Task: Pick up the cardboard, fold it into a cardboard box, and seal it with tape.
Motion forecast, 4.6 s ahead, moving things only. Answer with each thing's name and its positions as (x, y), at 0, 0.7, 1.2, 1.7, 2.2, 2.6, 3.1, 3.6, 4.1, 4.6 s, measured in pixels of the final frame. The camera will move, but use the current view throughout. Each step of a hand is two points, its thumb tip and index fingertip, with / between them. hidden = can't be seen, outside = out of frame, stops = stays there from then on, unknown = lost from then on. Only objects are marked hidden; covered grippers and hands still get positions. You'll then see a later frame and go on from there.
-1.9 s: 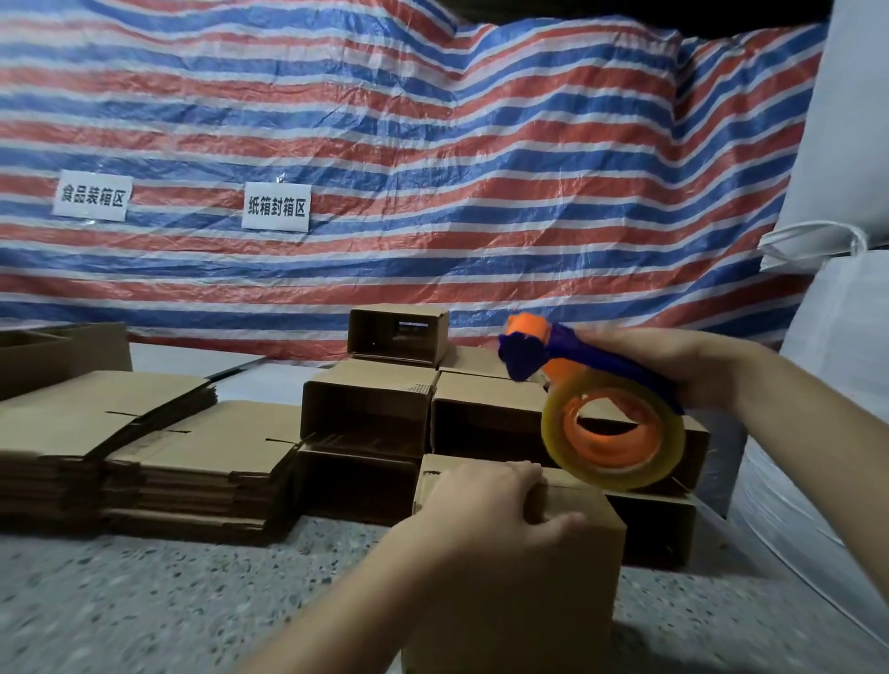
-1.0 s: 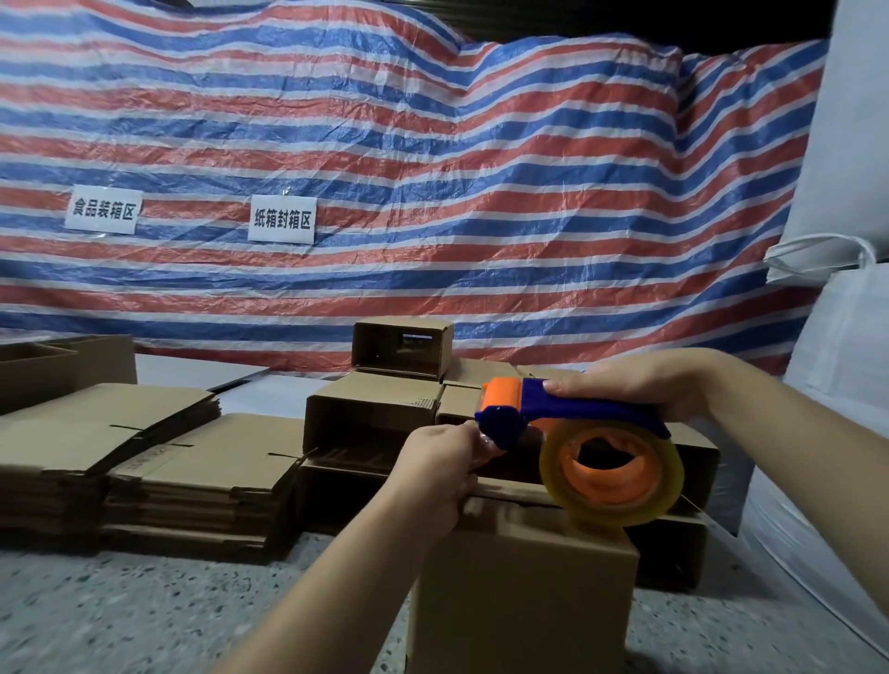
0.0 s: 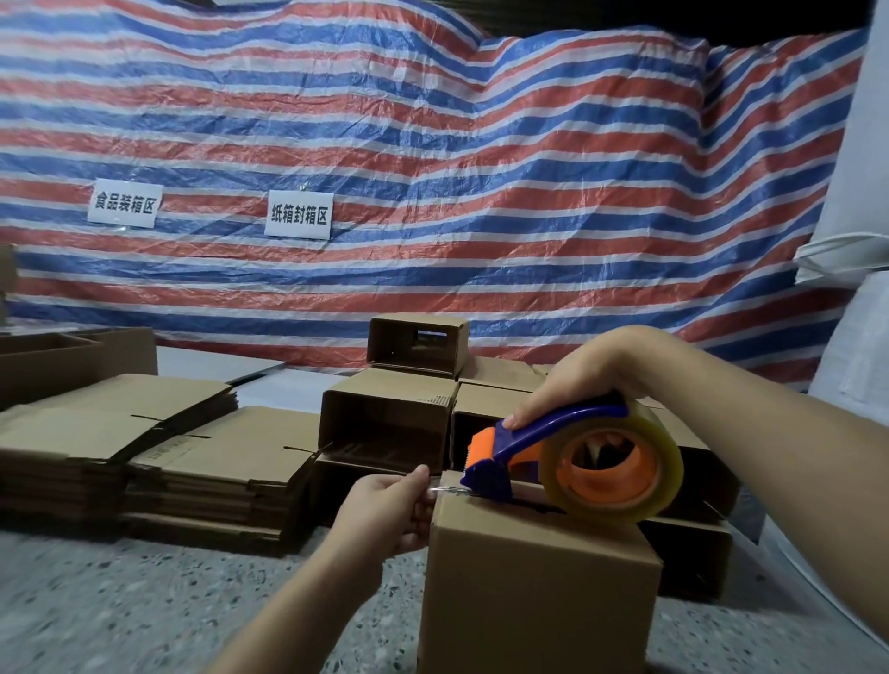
orange and blue tape dispenser: (583, 456) (580, 464) (580, 464) (593, 461) (670, 480) (685, 476) (741, 496) (805, 494) (799, 529) (807, 592)
brown cardboard box: (538, 581) (537, 594) (539, 594) (541, 591) (545, 594) (547, 591) (551, 598) (529, 590) (519, 585) (519, 590)
left hand: (429, 469)/(440, 503) (444, 473)/(436, 539) (457, 493)/(446, 465) (490, 512)/(473, 456) (505, 509)/(488, 459) (568, 557)/(530, 486) (608, 567)/(547, 461) (627, 582)/(578, 489) (675, 593)/(634, 494) (671, 591)/(635, 495)
right hand: (504, 425)/(543, 432) (502, 428)/(531, 433) (501, 427)/(528, 432) (516, 428)/(558, 437) (574, 454)/(619, 458) (595, 452)/(639, 456) (632, 464)/(677, 473) (690, 455)/(729, 474) (679, 484)/(728, 509) (713, 579)/(752, 553)

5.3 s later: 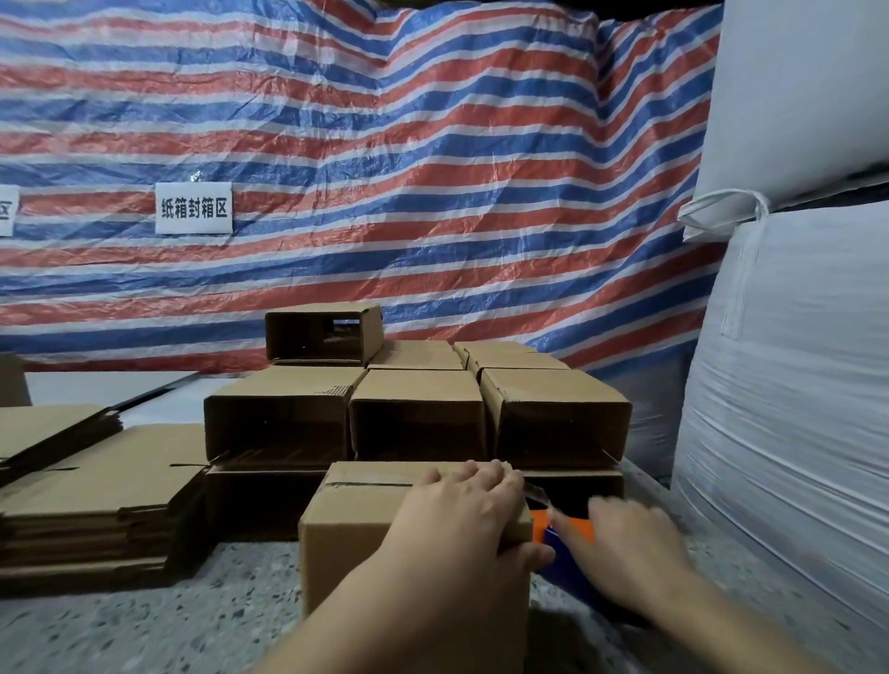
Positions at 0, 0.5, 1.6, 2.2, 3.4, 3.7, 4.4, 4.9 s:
orange and blue tape dispenser: (583, 567) (569, 534) stops
brown cardboard box: (414, 570) (414, 572) (423, 576) (416, 588) (283, 301) (294, 344) (287, 343) (287, 343)
brown cardboard box: (108, 470) (108, 470) (108, 470) (108, 470) (108, 470) (108, 470) (108, 470) (84, 470)
left hand: (549, 543)/(526, 455) (548, 540)/(525, 451) (384, 453)/(369, 402) (342, 485)/(347, 509) (211, 251)/(224, 275) (233, 306)/(247, 326) (159, 379)/(157, 387) (196, 509)/(176, 473)
right hand: (544, 501)/(585, 535) (524, 483)/(519, 512) (493, 513)/(531, 453) (472, 484)/(480, 522) (354, 244)/(359, 274) (357, 297)/(371, 317) (390, 285)/(407, 308) (396, 303)/(395, 328)

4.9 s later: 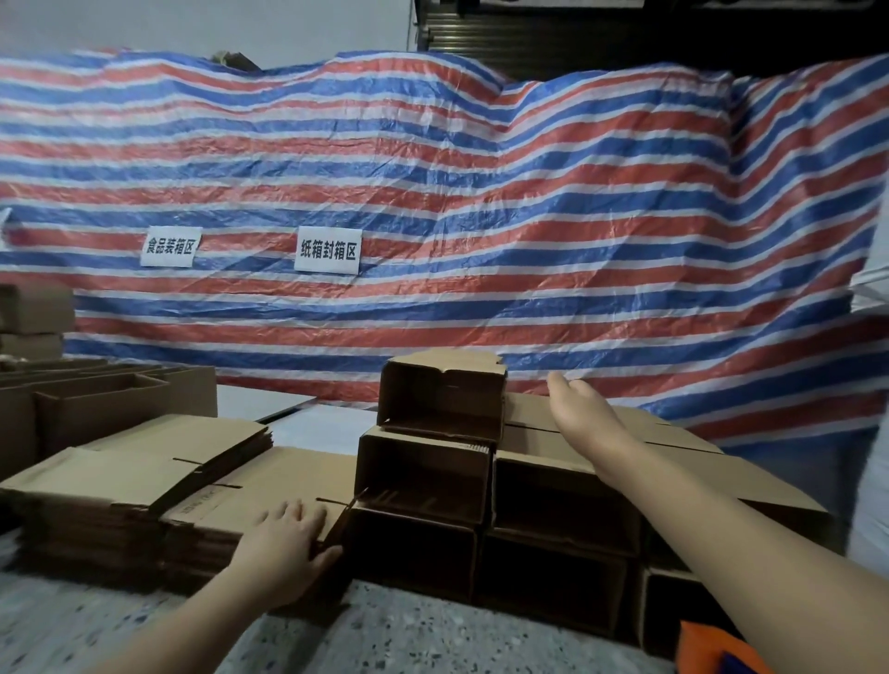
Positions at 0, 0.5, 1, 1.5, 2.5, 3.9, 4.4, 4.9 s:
brown cardboard box: (267, 491) (251, 474) (429, 224) (622, 325) outside outside outside outside
left hand: (341, 543)/(323, 502) (302, 455)/(306, 446) (371, 254)/(385, 240) (458, 212)/(478, 217) (488, 490)/(491, 520) (496, 543)/(547, 585) unknown
right hand: (555, 368)/(546, 391) (549, 372)/(542, 394) (558, 279)/(536, 314) (712, 167)/(658, 226) (686, 522)/(674, 547) (718, 569)/(665, 595) unknown

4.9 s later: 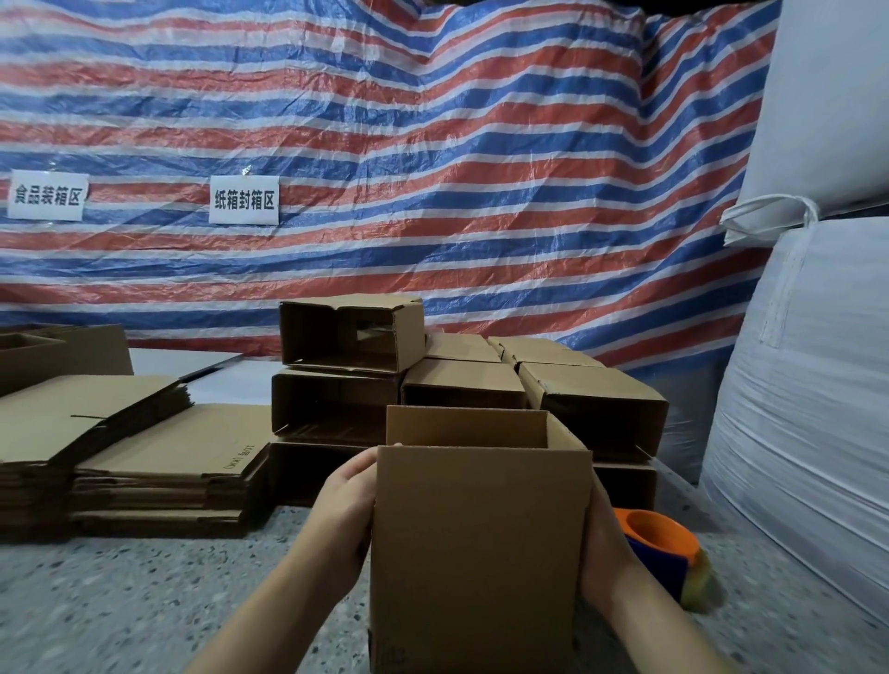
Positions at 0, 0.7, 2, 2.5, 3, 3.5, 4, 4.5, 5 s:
orange and blue tape dispenser: (661, 552) (661, 552) (661, 552) (661, 552) (661, 552) (620, 537) (629, 402) (519, 405) (515, 406)
brown cardboard box: (478, 542) (476, 543) (475, 548) (475, 560) (476, 561) (475, 562) (475, 561) (478, 544) (478, 544)
left hand: (411, 460)/(425, 460) (360, 444)/(415, 440) (412, 462)/(413, 418) (409, 452)/(424, 451) (523, 498)/(513, 447) (520, 496)/(515, 446) (520, 499)/(514, 447) (459, 417)/(485, 430) (432, 376)/(447, 400)
right hand: (544, 494)/(533, 478) (548, 461)/(532, 499) (538, 464)/(523, 431) (537, 464)/(523, 469) (576, 444)/(561, 451) (583, 545)/(620, 550) (626, 347)/(626, 396) (505, 342)/(511, 380) (494, 343)/(498, 376)

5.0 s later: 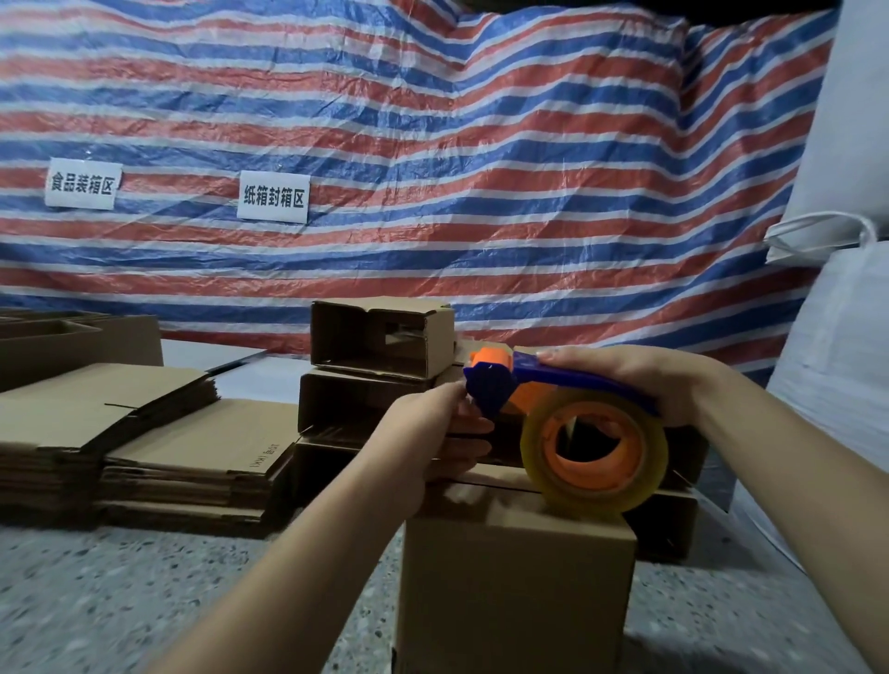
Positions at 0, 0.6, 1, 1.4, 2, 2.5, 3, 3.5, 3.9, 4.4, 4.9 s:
orange and blue tape dispenser: (576, 428) (602, 437) (574, 441) (564, 444) (567, 445) (565, 443) (566, 443) (632, 438) (642, 460) (708, 471) (710, 489)
left hand: (470, 386)/(484, 413) (416, 398)/(428, 429) (399, 452)/(394, 492) (406, 474)/(404, 513) (402, 467)/(421, 514) (427, 503)/(406, 449) (472, 490)/(456, 436) (477, 500)/(457, 452) (542, 531)/(485, 446) (538, 533)/(499, 458) (611, 558)/(562, 466)
right hand: (540, 355)/(538, 390) (545, 378)/(561, 403) (501, 394)/(524, 406) (488, 400)/(520, 412) (489, 403)/(518, 414) (490, 403)/(518, 413) (487, 402)/(515, 412) (545, 405)/(585, 412) (556, 428)/(594, 437) (622, 441)/(656, 449) (631, 444)/(662, 464)

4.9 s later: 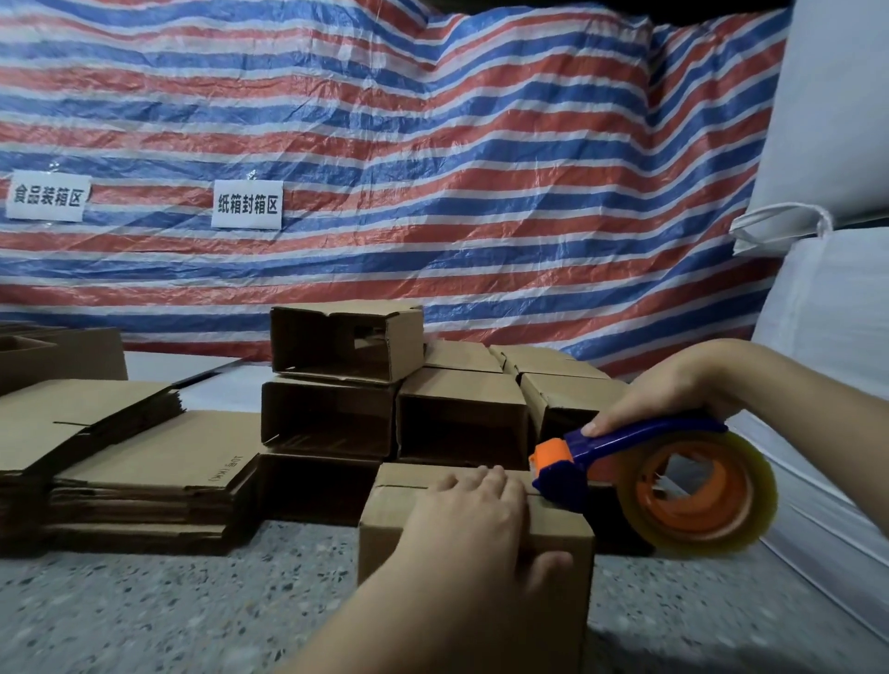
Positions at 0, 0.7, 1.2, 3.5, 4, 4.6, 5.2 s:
orange and blue tape dispenser: (664, 481) (688, 497) (747, 500) (647, 579) stops
brown cardboard box: (475, 573) (470, 570) (464, 565) (493, 567) (468, 550) (456, 596) (504, 256)
left hand: (568, 555)/(524, 465) (602, 548)/(543, 446) (615, 554)/(571, 455) (461, 465)/(440, 404) (387, 443)/(394, 466) (388, 511)/(380, 510) (481, 259)/(464, 233)
right hand: (586, 440)/(623, 458) (612, 447)/(646, 476) (658, 469)/(706, 488) (525, 534)/(553, 479) (543, 444)/(536, 491) (529, 550)/(530, 563) (550, 222)/(542, 239)

